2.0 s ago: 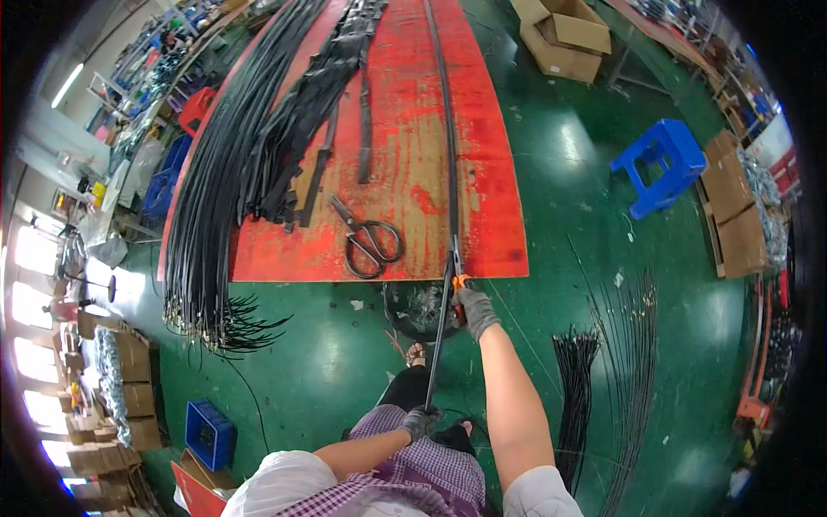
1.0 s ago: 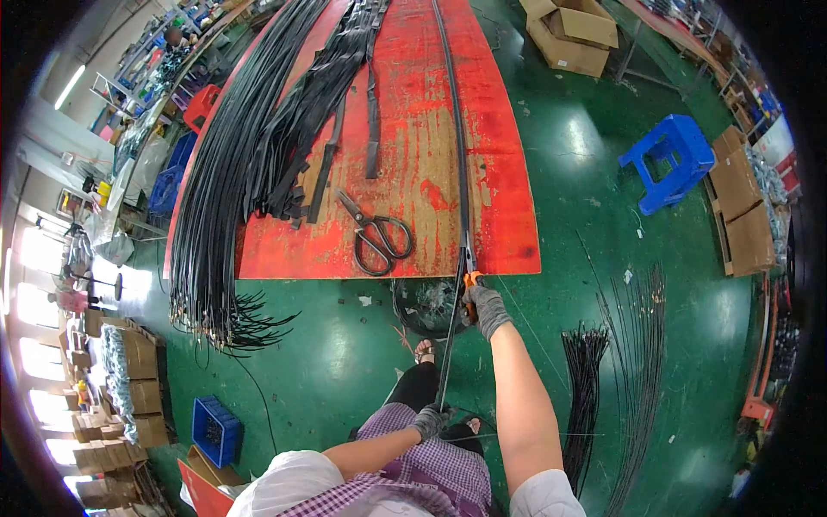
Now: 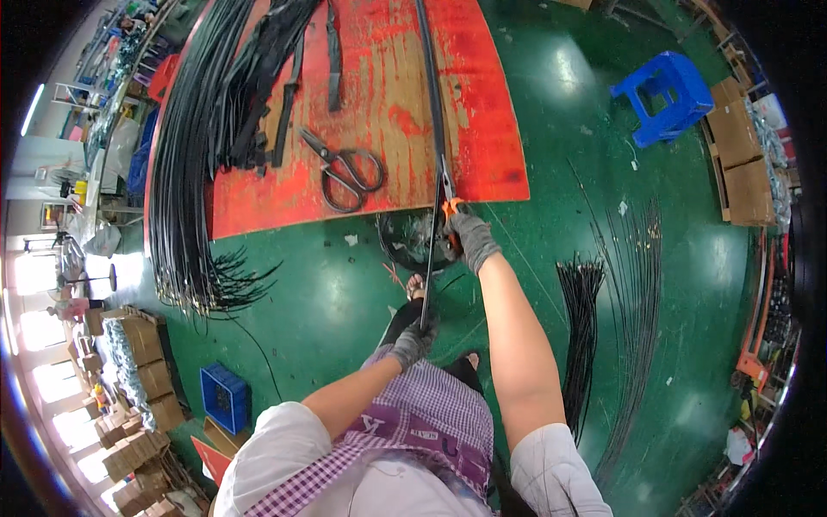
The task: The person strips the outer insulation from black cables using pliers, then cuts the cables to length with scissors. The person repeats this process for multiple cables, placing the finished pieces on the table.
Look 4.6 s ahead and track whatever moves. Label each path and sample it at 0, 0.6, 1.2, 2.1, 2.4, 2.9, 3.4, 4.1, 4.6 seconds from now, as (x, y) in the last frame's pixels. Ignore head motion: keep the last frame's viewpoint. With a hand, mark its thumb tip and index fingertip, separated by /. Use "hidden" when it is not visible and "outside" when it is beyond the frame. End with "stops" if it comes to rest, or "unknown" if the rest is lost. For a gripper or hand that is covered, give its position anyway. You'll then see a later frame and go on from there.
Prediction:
orange-handled pliers: (450, 202) (451, 202) (452, 200) (467, 196) (467, 199) (473, 201) (468, 207) (458, 192) (469, 196)
long black sleeved cable: (433, 90) (437, 112) (437, 102) (410, 14) (402, 4) outside (409, 5) (432, 61) (425, 61)
left hand: (426, 322)/(430, 320) (441, 281)/(441, 279) (439, 341)/(439, 340) (457, 216)/(457, 220) (457, 222)/(457, 227) (456, 217)/(452, 218) (454, 206)/(452, 216) (449, 191)/(447, 192) (449, 168)/(443, 177)
right hand: (448, 223)/(450, 228) (447, 223)/(449, 223) (454, 216)/(453, 219) (471, 202)/(451, 207) (471, 204)/(450, 213) (474, 207)/(453, 216) (465, 219)/(464, 222) (460, 215)/(456, 214) (472, 218)/(471, 219)

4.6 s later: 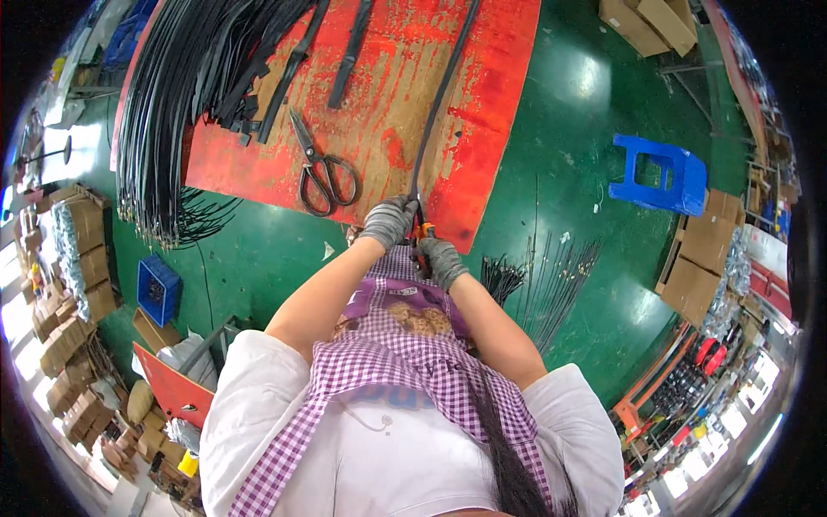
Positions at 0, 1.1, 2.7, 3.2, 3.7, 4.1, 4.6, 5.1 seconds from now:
orange-handled pliers: (423, 227) (441, 174) (435, 181) (436, 172) stops
long black sleeved cable: (443, 84) (460, 67) outside outside outside outside stops
left hand: (415, 204)/(408, 203) (427, 170)/(421, 168) (426, 178)/(423, 174) (404, 216)/(407, 213) (386, 252)/(381, 230) (390, 264)/(387, 247) (387, 250)/(388, 235) (387, 249)/(385, 234)
right hand: (417, 248)/(416, 247) (429, 190)/(428, 197) (429, 195)/(428, 199) (428, 180)/(426, 188) (433, 173)/(429, 188) (430, 175)/(427, 188) (427, 178)/(423, 188) (425, 187)/(424, 187)

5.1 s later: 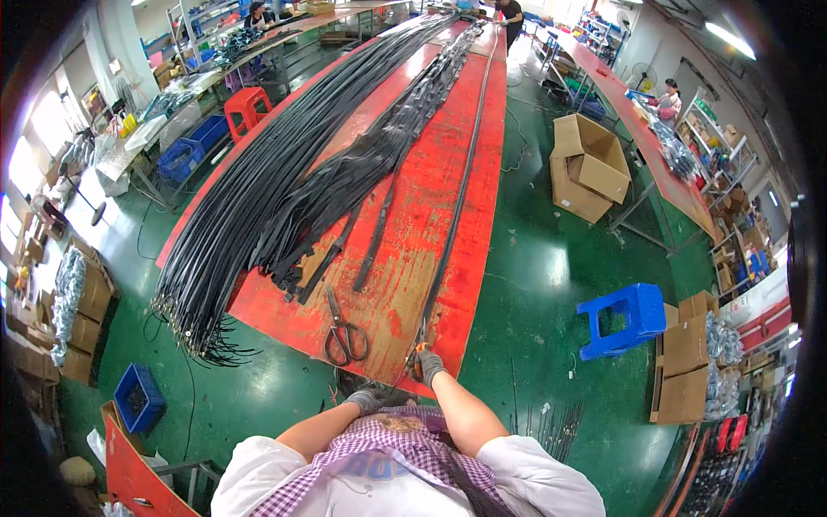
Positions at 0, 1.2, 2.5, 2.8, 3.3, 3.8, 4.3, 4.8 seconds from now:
long black sleeved cable: (465, 184) (465, 187) (455, 230) (450, 235) (445, 254) (446, 249) (461, 184) (451, 203)
left hand: (385, 404)/(383, 395) (387, 394)/(383, 390) (296, 415)/(294, 420) (293, 437)/(292, 438) (275, 431)/(279, 430) (275, 418)/(276, 419) (402, 347)/(400, 343) (415, 337)/(420, 345)
right hand: (416, 356)/(415, 356) (418, 350)/(415, 356) (422, 352)/(417, 357) (424, 353)/(420, 355) (422, 350)/(421, 353) (428, 348)/(424, 353) (420, 349)/(418, 353) (438, 360)/(431, 365)

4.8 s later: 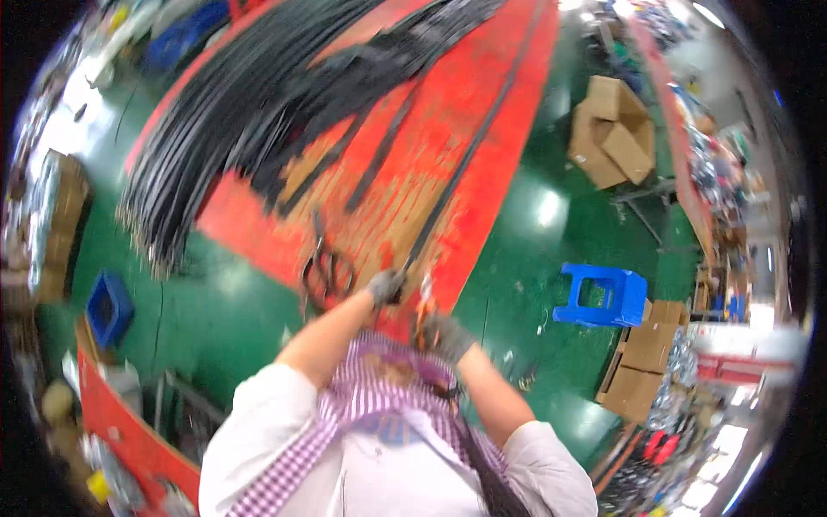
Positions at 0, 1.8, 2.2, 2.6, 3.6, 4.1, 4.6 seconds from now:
orange-handled pliers: (425, 305) (402, 217) stops
large black scissors: (324, 264) (378, 329) (374, 334) (401, 399) (367, 390) (336, 271) (341, 256)
long black sleeved cable: (481, 133) (427, 236) (429, 236) (434, 226) (439, 209) (468, 138) (487, 135)
thin black wire: hidden hidden hidden (353, 366) (346, 369) (370, 356) (398, 339)
left hand: (405, 274)/(408, 283) (350, 378)/(357, 377) (354, 380)/(359, 379) (347, 375)/(352, 377) (339, 380)/(342, 376) (316, 359)/(316, 353) (402, 280)/(399, 267)
right hand: (429, 315)/(420, 318) (380, 329)/(373, 342) (379, 328)/(369, 338) (399, 393)/(396, 394) (365, 389)/(370, 388) (336, 288)/(349, 270) (379, 353)/(378, 349)

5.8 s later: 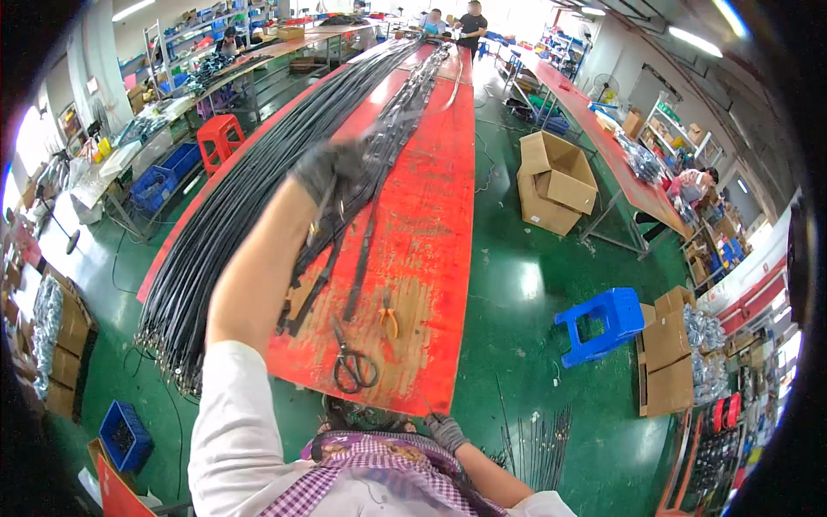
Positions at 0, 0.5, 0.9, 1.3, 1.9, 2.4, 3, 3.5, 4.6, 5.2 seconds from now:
long black sleeved cable: (407, 119) (243, 147) (220, 205) (215, 275) (203, 300) hidden hidden hidden hidden hidden
thin black wire: (428, 406) (369, 399) (351, 406) (345, 409) (336, 414) (329, 417) (274, 379) (272, 333) (264, 333) (260, 332)
left hand: (352, 141)/(351, 147) (162, 228)/(168, 235) (192, 318)/(194, 326) (207, 354)/(212, 357) (203, 390)/(200, 386) (202, 394)/(200, 395) (272, 378)/(281, 380) (269, 336)/(266, 338) (265, 337)/(263, 336) (262, 336)/(259, 336)
right hand: (426, 419)/(424, 422) (367, 414)/(368, 417) (353, 429)/(354, 418) (359, 447)/(357, 444) (335, 440)/(337, 438) (334, 439)/(336, 439) (285, 410)/(279, 397) (336, 376)/(343, 375) (373, 288)/(382, 287) (368, 232)/(372, 238)

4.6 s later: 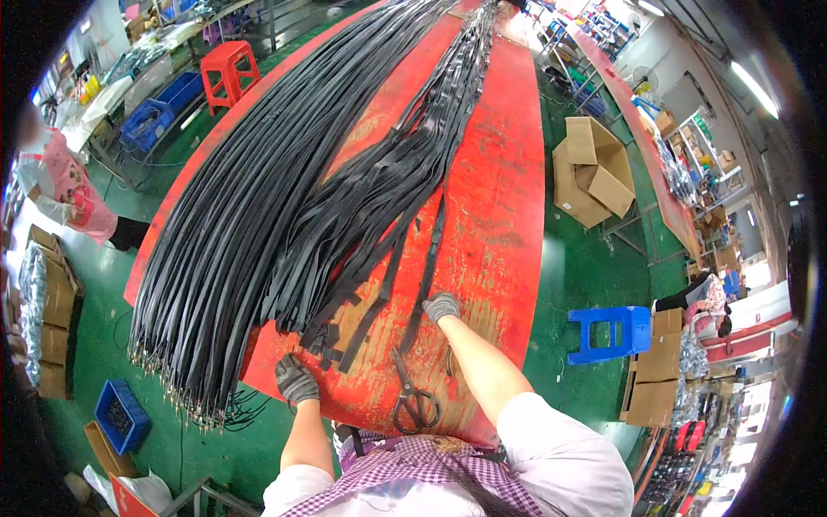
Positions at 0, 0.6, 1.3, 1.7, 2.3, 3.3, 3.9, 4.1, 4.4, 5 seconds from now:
flat black sleeve strip: hidden (436, 205) (476, 166) (516, 196) (509, 241) (492, 265) (492, 265) (492, 265) hidden hidden
thin black wire: (292, 355) (288, 357) (289, 358) (286, 353) (289, 350) outside (535, 477) (524, 481) (500, 496) (480, 476)
left hand: (295, 362)/(290, 359) (292, 363)/(287, 361) (292, 365)/(287, 363) (291, 360)/(286, 359) (293, 358)/(293, 355) outside (534, 482)/(530, 476) (520, 488)/(517, 484) (501, 500)/(495, 498) (484, 494)/(479, 492)
right hand: (425, 299)/(434, 296) (423, 227)/(425, 232) (483, 181)/(471, 182) (524, 256)/(517, 257) (476, 387)/(474, 391) outside outside outside outside (474, 491)/(474, 490)

